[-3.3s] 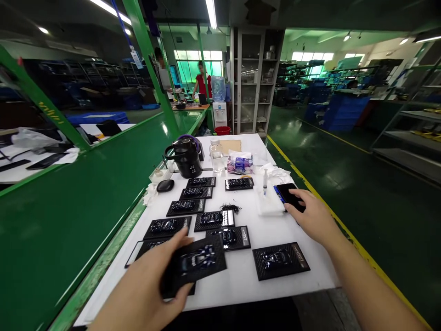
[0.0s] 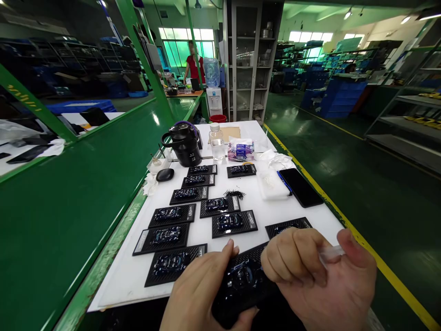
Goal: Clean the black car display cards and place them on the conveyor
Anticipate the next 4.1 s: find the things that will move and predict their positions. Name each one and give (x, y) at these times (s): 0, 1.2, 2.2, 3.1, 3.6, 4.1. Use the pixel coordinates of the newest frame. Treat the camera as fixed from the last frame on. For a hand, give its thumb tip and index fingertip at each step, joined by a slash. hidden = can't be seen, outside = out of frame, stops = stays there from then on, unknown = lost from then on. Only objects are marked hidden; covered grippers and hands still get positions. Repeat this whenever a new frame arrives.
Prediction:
black car display card: (243, 279) (243, 276) (276, 206) (278, 210) stops
small clear syringe: (331, 254) (320, 258) hidden (324, 161) (338, 210) (338, 212)
left hand: (235, 297)/(233, 245) (235, 293)/(236, 244) (277, 215)/(275, 194) (282, 251)/(270, 203) (276, 246)/(271, 201) (276, 245)/(272, 201)
right hand: (348, 226)/(328, 279) (349, 237)/(315, 287) (308, 188)/(304, 187) (318, 165)/(309, 172) (344, 196)/(334, 219) (345, 197)/(335, 222)

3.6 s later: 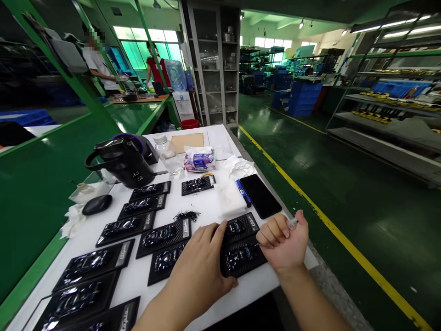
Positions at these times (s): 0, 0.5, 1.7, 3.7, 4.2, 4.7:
small clear syringe: (291, 223) (289, 228) (283, 229) hidden outside hidden
left hand: (231, 280)/(225, 222) (231, 279)/(227, 223) (231, 280)/(225, 223) outside outside outside/(124, 329)
right hand: (295, 208)/(286, 235) (293, 211)/(286, 241) (290, 216)/(281, 248) unknown

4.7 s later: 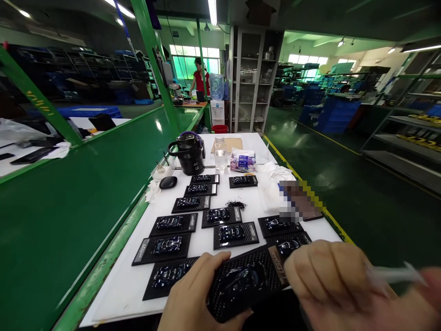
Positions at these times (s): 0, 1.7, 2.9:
black car display card: (245, 281) (238, 272) (226, 195)
left hand: (233, 301)/(227, 256) (229, 286)/(230, 247) (224, 203)/(220, 187)

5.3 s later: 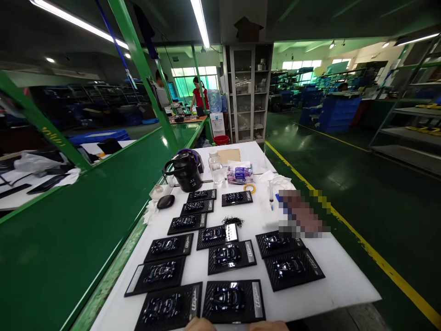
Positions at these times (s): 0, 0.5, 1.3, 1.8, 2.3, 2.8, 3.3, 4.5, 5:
black car display card: (233, 301) (233, 301) (239, 307) (237, 306) (237, 304) (235, 303) (235, 302) (236, 303) outside

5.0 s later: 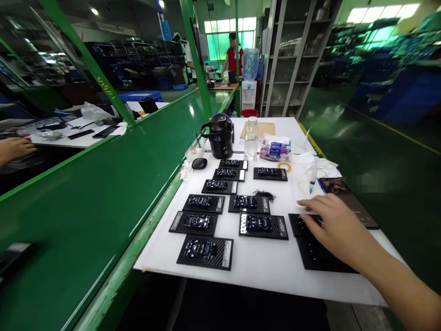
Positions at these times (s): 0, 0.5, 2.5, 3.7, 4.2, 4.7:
black car display card: (205, 251) (205, 250) (233, 250) (233, 250) (239, 252) (240, 254)
right hand: (301, 214)/(295, 207) (281, 195)/(282, 200) (237, 274)/(240, 275) (258, 277)/(252, 270) (258, 272)/(242, 252) (257, 275)/(240, 254)

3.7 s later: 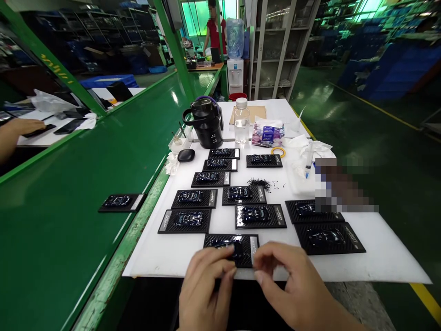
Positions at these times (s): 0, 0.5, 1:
left hand: (228, 267)/(236, 270) (230, 249)/(236, 252) (230, 251)/(234, 255)
right hand: (258, 276)/(252, 269) (258, 267)/(239, 250) (257, 270)/(238, 252)

